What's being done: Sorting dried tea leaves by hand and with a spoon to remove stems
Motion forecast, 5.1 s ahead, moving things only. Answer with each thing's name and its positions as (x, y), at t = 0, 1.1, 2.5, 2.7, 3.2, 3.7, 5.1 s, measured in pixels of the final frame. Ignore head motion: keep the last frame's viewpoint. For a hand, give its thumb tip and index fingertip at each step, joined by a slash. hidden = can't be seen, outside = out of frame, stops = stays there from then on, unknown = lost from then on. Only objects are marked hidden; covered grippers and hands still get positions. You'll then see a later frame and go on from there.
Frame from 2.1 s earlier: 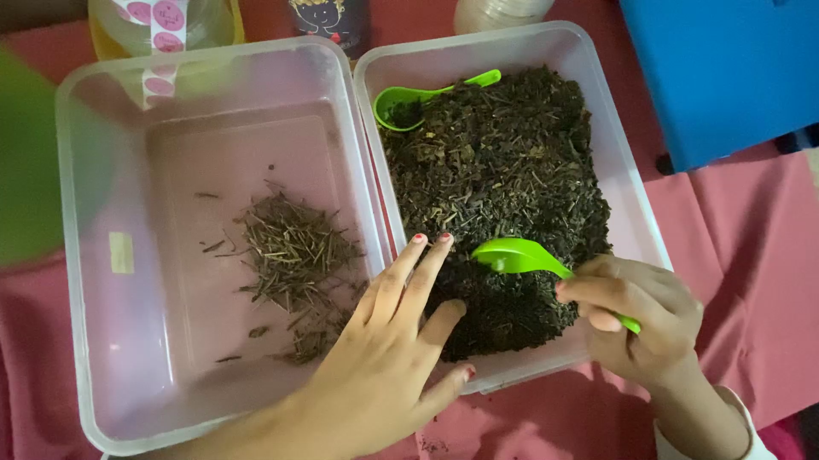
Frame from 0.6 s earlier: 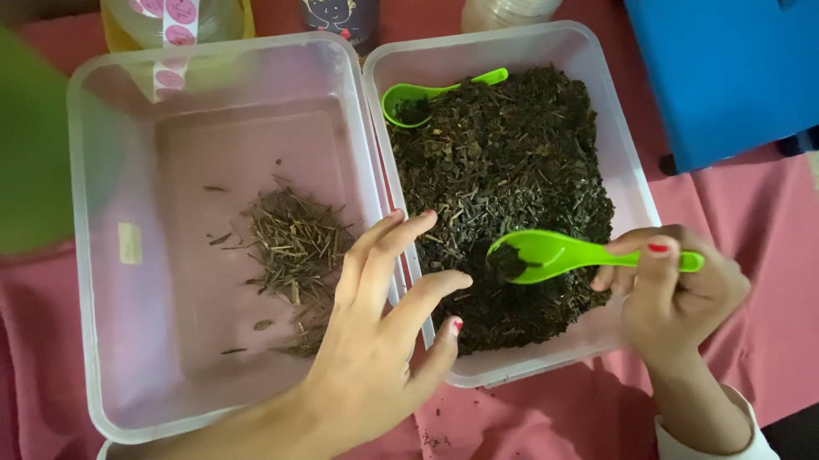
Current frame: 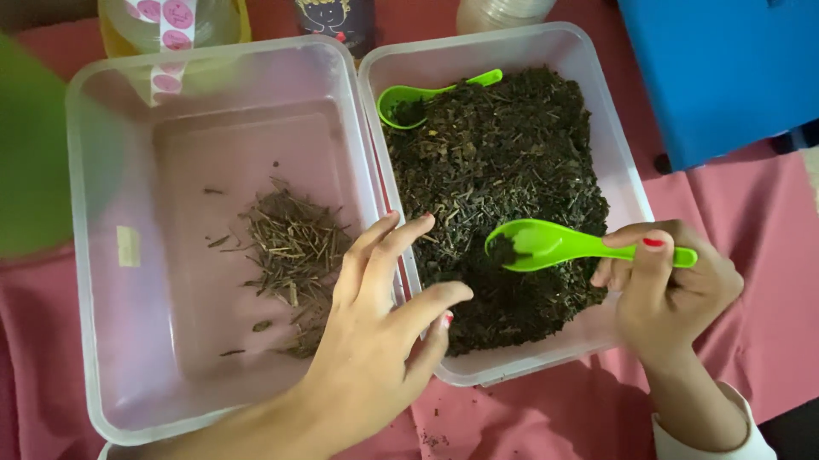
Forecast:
green plastic spoon: (569, 245) (570, 237) (532, 294) (546, 289) (542, 300) (536, 303) (552, 283)
left hand: (435, 310)/(464, 301) (437, 310)/(462, 293) (449, 326)/(452, 309) (459, 325)/(463, 318) (463, 346)/(476, 331) (463, 344)/(476, 332) (350, 320)/(337, 326)
right hand: (661, 224)/(608, 243) (614, 318)/(592, 283) (584, 252)/(551, 280) (627, 243)/(581, 274) (621, 259)/(571, 286) (611, 260)/(566, 288) (631, 229)/(592, 265)

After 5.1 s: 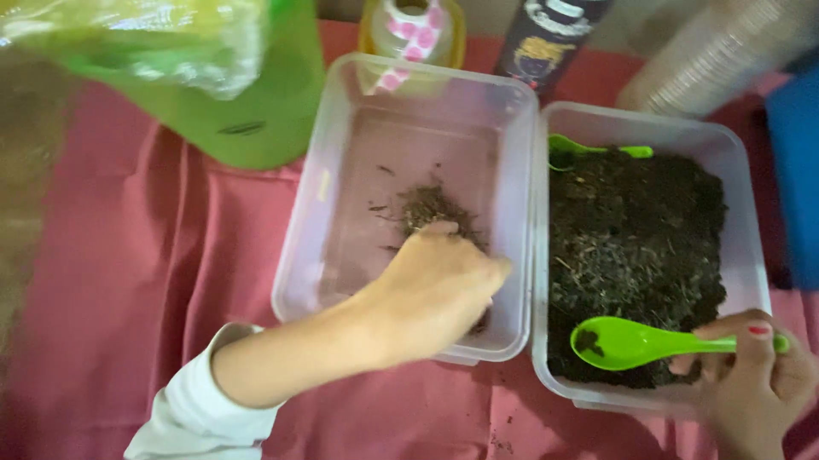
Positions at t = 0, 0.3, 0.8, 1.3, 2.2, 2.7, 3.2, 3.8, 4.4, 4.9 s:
green plastic spoon: (650, 342) (656, 338) (676, 291) (694, 310) (664, 331) (664, 348) (651, 350) (646, 348) (661, 343) (646, 320)
left hand: (483, 299)/(472, 300) (433, 266)/(447, 275) (545, 313)/(531, 294) (562, 324)/(562, 306) (556, 337)/(557, 306) (594, 330)/(603, 333) (587, 324)/(594, 342) (511, 294)/(532, 299) (435, 257)/(434, 256) (489, 258)/(472, 233)
right hand: (750, 316)/(698, 338) (755, 307)/(701, 332) (651, 392)/(698, 329) (732, 387)/(717, 370) (725, 341)/(686, 337) (760, 403)/(713, 368) (747, 386)/(692, 362) (759, 368)/(695, 361) (772, 357)/(716, 348) (711, 371)/(681, 343)

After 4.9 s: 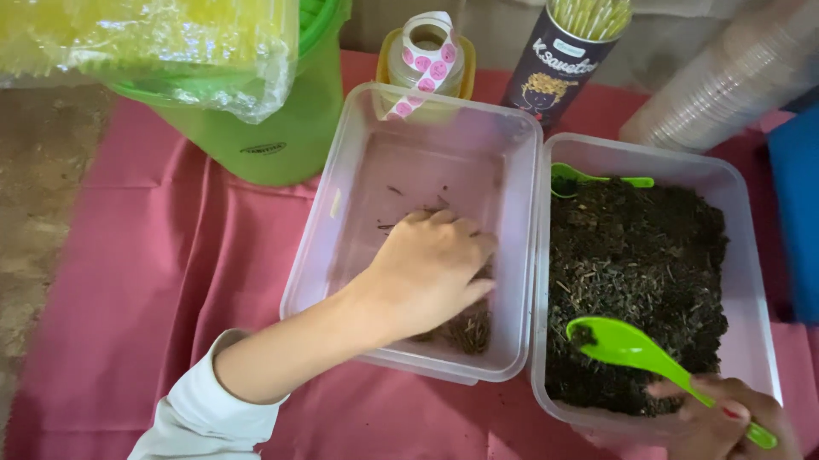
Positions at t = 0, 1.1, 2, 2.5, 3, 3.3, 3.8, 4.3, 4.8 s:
green plastic spoon: (648, 356) (732, 279) (708, 341) (685, 347) (686, 365) (703, 368) (696, 329) (698, 339) (731, 375)
left hand: (488, 288)/(472, 263) (563, 397)/(569, 333) (562, 402)/(564, 337) (561, 405)/(569, 340) (560, 402)/(572, 341) (563, 404)/(572, 342) (563, 398)/(569, 340) stops
right hand: (713, 413)/(683, 382) (728, 331)/(718, 300) (702, 432)/(695, 399) (732, 439)/(699, 387) (785, 451)/(716, 435) (815, 439)/(763, 430) (754, 334)/(715, 336) (775, 352)/(728, 349) (779, 349)/(744, 379)

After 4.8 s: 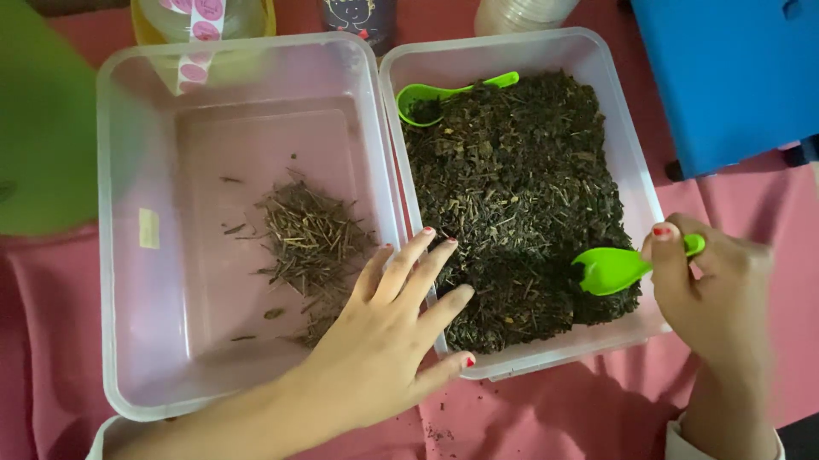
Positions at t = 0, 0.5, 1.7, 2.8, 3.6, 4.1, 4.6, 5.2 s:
green plastic spoon: (633, 263) (595, 264) (567, 242) (552, 250) (545, 238) (544, 234) (556, 230) (564, 225)
right hand: (670, 225)/(647, 261) (620, 238)/(601, 262) (588, 239)/(557, 237) (579, 263)/(570, 245) (558, 247)/(547, 233) (559, 245)/(548, 226) (575, 240)/(562, 223) (598, 236)/(584, 220)

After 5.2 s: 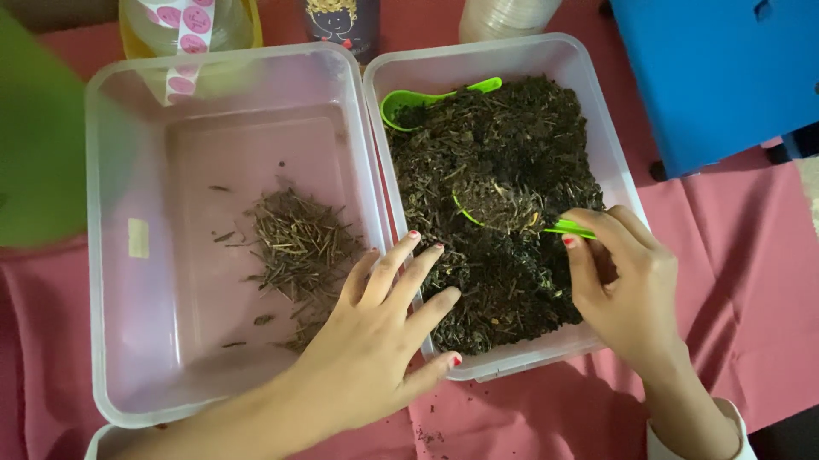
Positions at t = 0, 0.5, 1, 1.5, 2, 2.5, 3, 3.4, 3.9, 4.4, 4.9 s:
green plastic spoon: (545, 225) (542, 241) (540, 270) (544, 273) (546, 276) (544, 277) (542, 275) (543, 274) (538, 276) (537, 272) (551, 267)
left hand: (458, 358)/(453, 294) (448, 335)/(448, 293) (435, 313)/(438, 291) (434, 300)/(447, 288) (466, 265)/(498, 252) (493, 270)/(495, 267) (492, 274)/(495, 278) (488, 271)/(488, 275) (351, 260)/(342, 294) (327, 258)/(289, 275) (473, 321)/(479, 259)
right hand: (578, 235)/(563, 220) (574, 247)/(556, 237) (574, 271)/(552, 261) (575, 274)/(555, 265) (579, 275)/(557, 268) (573, 276)/(552, 267) (572, 274)/(551, 265) (575, 275)/(551, 266) (573, 268)/(556, 263) (576, 264)/(557, 264) (585, 266)/(565, 262)

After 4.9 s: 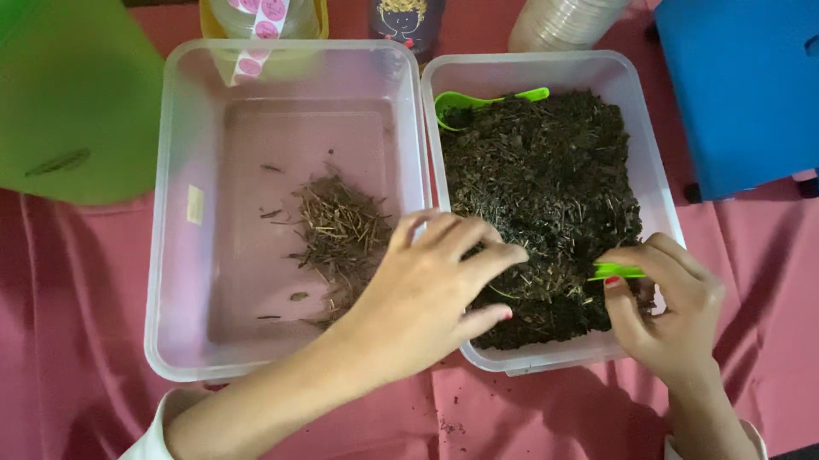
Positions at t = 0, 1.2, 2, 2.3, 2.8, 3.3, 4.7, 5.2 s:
green plastic spoon: (584, 273) (589, 247) (573, 274) (582, 249) (595, 248) (660, 227) (657, 184) (561, 122)
left hand: (507, 316)/(521, 256) (507, 312)/(519, 281) (505, 295)/(500, 290) (498, 286)/(491, 286) (499, 292)/(493, 291) (500, 295)/(491, 293) (503, 308)/(489, 305) (500, 313)/(488, 306)
right hand: (618, 275)/(598, 270) (635, 262)/(614, 244) (636, 277)/(619, 266) (621, 252)/(626, 260) (647, 259)/(635, 260) (718, 234)/(709, 235) (736, 197)/(693, 186) (588, 163)/(583, 112)

